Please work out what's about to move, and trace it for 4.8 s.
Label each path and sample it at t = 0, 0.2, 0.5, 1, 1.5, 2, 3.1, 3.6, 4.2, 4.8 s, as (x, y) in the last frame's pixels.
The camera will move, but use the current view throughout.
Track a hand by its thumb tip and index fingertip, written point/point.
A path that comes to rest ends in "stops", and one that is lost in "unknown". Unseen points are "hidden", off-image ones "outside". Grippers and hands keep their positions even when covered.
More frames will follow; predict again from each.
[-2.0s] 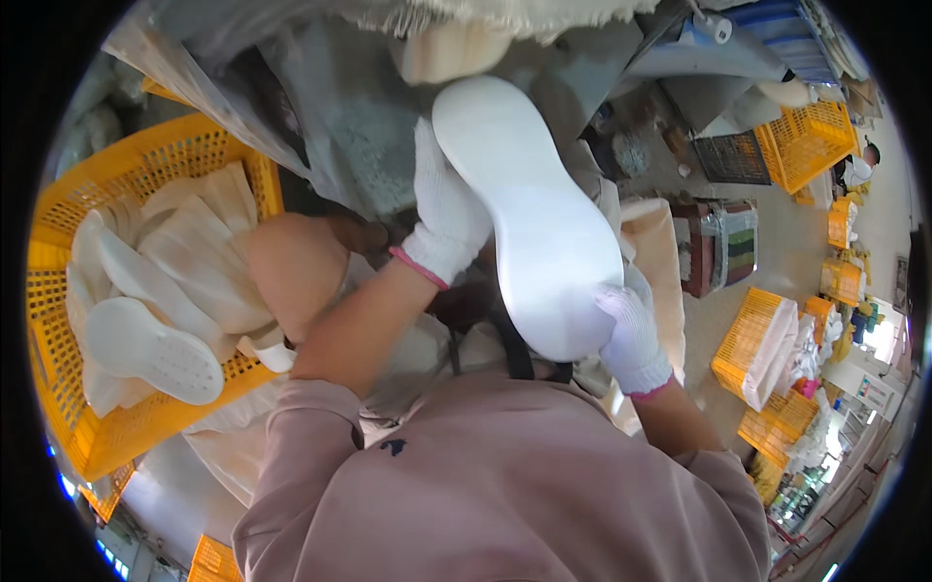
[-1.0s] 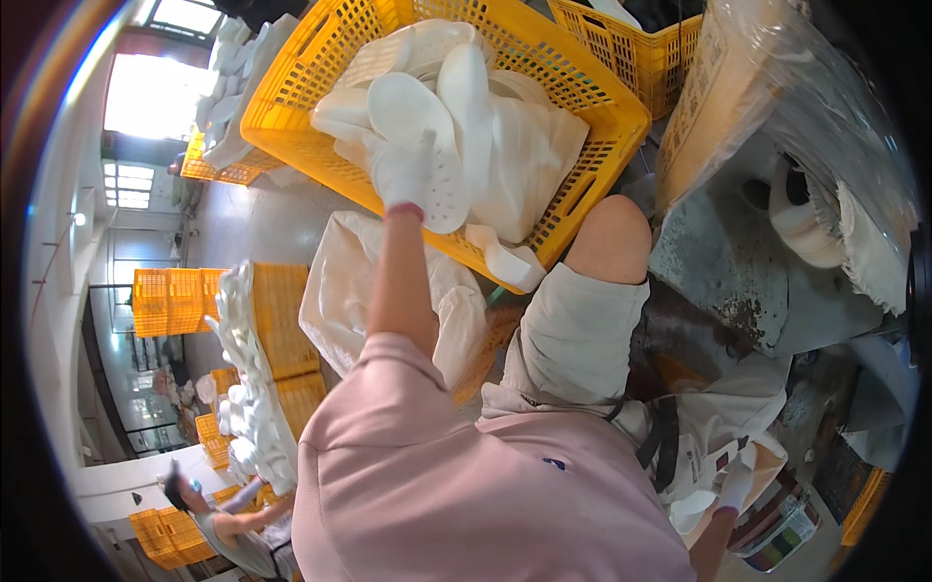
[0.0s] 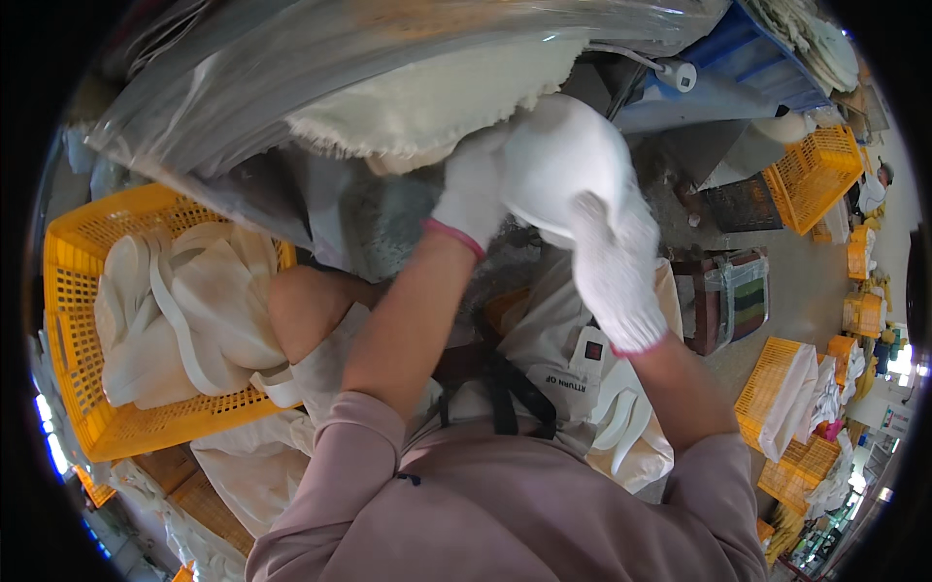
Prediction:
white shoe sole: (556, 163) (487, 164) (495, 231) (506, 136) (530, 232) (438, 214) (439, 258) (440, 198) (439, 205) (438, 195)
left hand: (495, 132)/(514, 128) (442, 159)/(438, 164) (494, 201)/(493, 190) (461, 125)/(463, 129) (517, 174)/(510, 169) (390, 153)/(431, 137) (374, 143)/(449, 148) (405, 154)/(441, 148) (411, 169)/(456, 164) (371, 161)/(436, 137)
right hand: (590, 202)/(590, 177) (531, 159)/(542, 150) (521, 161)/(528, 147) (544, 138)/(561, 128) (516, 190)/(535, 151) (455, 254)/(445, 210) (402, 266)/(408, 242) (415, 231)/(428, 191) (418, 246)/(439, 192) (448, 275)/(447, 248)

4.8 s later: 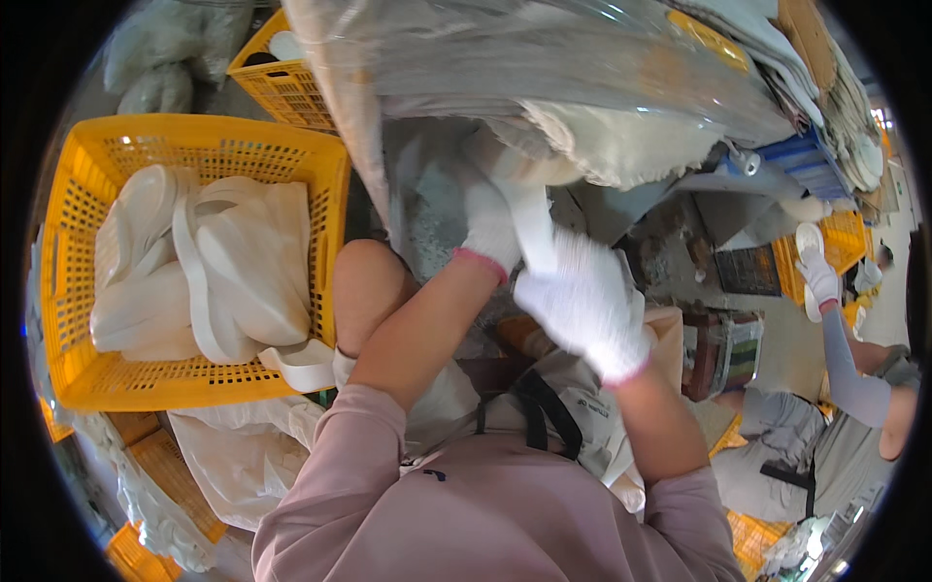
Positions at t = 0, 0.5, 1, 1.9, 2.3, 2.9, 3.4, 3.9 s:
white shoe sole: (527, 211) (540, 236) (533, 213) (566, 278) (580, 279) (524, 290) (636, 387) hidden
white shoe sole: (197, 276) (197, 276) (197, 276) (197, 276) (197, 276) (197, 276) (197, 276) (221, 338)
left hand: (452, 160)/(518, 154) (487, 168)/(554, 173) (499, 163)/(561, 165) (497, 218)/(560, 213) (511, 201)/(565, 195) (473, 184)/(503, 181) (490, 304)/(483, 289) (199, 373)/(205, 346)
right hand: (532, 288)/(535, 263) (546, 291)/(547, 260) (543, 263)/(536, 208) (563, 379)/(572, 332) (569, 359)/(577, 328) (560, 347)/(594, 313) (605, 395)/(602, 398) (660, 351)/(655, 329)

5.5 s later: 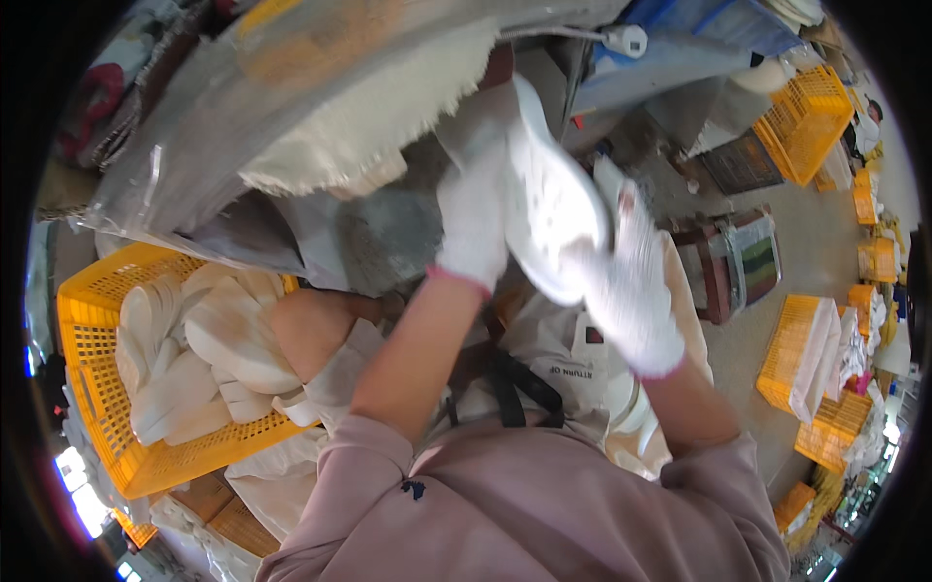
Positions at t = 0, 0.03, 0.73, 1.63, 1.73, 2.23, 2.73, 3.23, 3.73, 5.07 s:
white shoe sole: (536, 189) (532, 202) (435, 221) (427, 214) (422, 205) (405, 191) (418, 195) (422, 236) (433, 205) (457, 288)
left hand: (503, 154)/(505, 153) (499, 165)/(501, 163) (425, 208)/(429, 204) (395, 174)/(432, 165) (393, 175)/(425, 170) (375, 179)/(417, 176) (437, 187)/(443, 179) (360, 153)/(414, 154) (378, 166)/(415, 147) (384, 175)/(414, 163)
right hand: (575, 252)/(606, 183) (570, 260)/(602, 190) (476, 114)/(495, 113) (410, 247)/(421, 227) (405, 238)/(418, 220) (390, 220)/(404, 214) (405, 216)/(416, 200) (384, 259)/(390, 239) (416, 257)/(423, 225) (399, 265)/(399, 231)

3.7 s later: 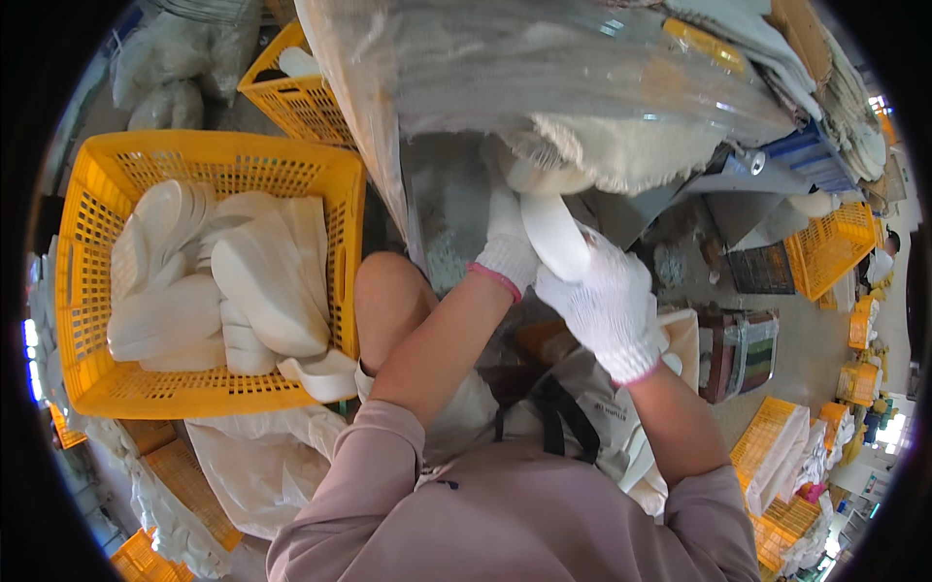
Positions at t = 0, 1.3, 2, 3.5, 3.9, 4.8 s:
white shoe sole: (550, 226) (551, 308) (538, 228) hidden hidden hidden
white shoe sole: hidden hidden hidden hidden (222, 288) (630, 217)
stack of white shoe soles: (271, 279) (271, 279) (271, 279) (300, 292) (285, 247) (285, 247)
left hand: (499, 167)/(537, 164) (506, 178)/(538, 179) (499, 166)/(534, 152) (323, 261)/(304, 222) (169, 290)/(172, 255) (575, 172)/(587, 173)
right hand: (539, 268)/(555, 242) (529, 270)/(527, 238) (559, 282)/(559, 263) (652, 370)/(661, 343) (496, 407)/(484, 364) (664, 268)/(666, 246)

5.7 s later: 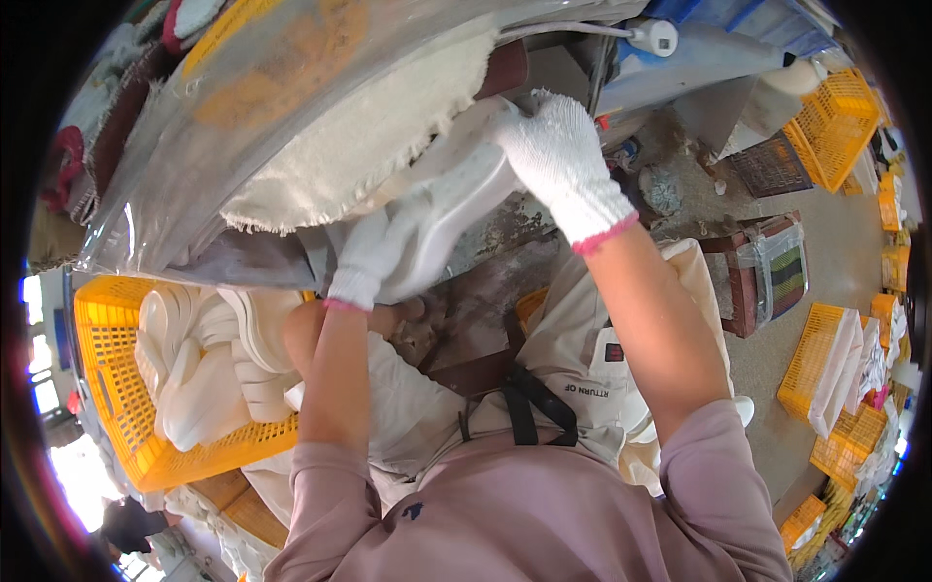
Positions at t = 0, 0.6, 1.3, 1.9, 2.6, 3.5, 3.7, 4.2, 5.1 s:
white shoe sole: (444, 196) (452, 272) (436, 200) (465, 277) (430, 222) (452, 258) (436, 220) hidden hidden
left hand: (433, 201)/(416, 184) (387, 201)/(439, 183) (433, 183)/(436, 169) (417, 197)/(470, 182) (418, 187)/(434, 180) (390, 198)/(436, 189) (396, 175)/(433, 168) (239, 284)/(243, 289) (258, 339)/(236, 322)
right hand: (498, 124)/(519, 117) (461, 322)/(437, 282) (410, 237)/(421, 220) (446, 358)/(456, 315) (406, 265)/(422, 220) (460, 347)/(463, 318) (442, 284)/(446, 267) (663, 396)/(675, 377) (417, 425)/(389, 393)

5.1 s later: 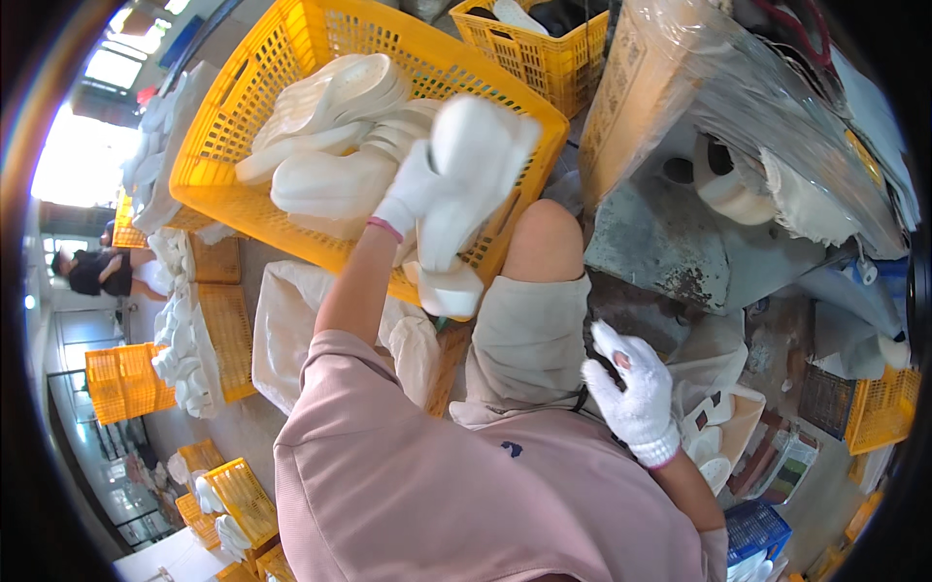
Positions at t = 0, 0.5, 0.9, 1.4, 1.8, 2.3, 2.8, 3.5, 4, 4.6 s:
white shoe sole: (488, 182) (483, 200) (450, 210) (641, 343) (735, 382) (771, 338) (698, 270) (715, 245) (731, 281) (707, 244)
stack of white shoe soles: (456, 182) (348, 203) (388, 235) (433, 269) (503, 171) (512, 179) stops
left hand: (460, 181)/(442, 150) (349, 193)/(345, 169) (408, 248)/(407, 209) (465, 244)/(480, 211) (527, 192)/(520, 176) (759, 265)/(765, 263) (699, 255)/(698, 234) (700, 230)/(689, 213) (728, 229)/(742, 256) (688, 194)/(706, 204)
right hand: (591, 366)/(604, 325) (488, 231)/(500, 204) (481, 284)/(478, 278) (647, 404)/(651, 381) (717, 447)/(723, 433) (757, 395)/(781, 379) (768, 237)/(764, 239) (778, 235)/(779, 241) (718, 324)/(725, 293) (700, 262)/(713, 257)

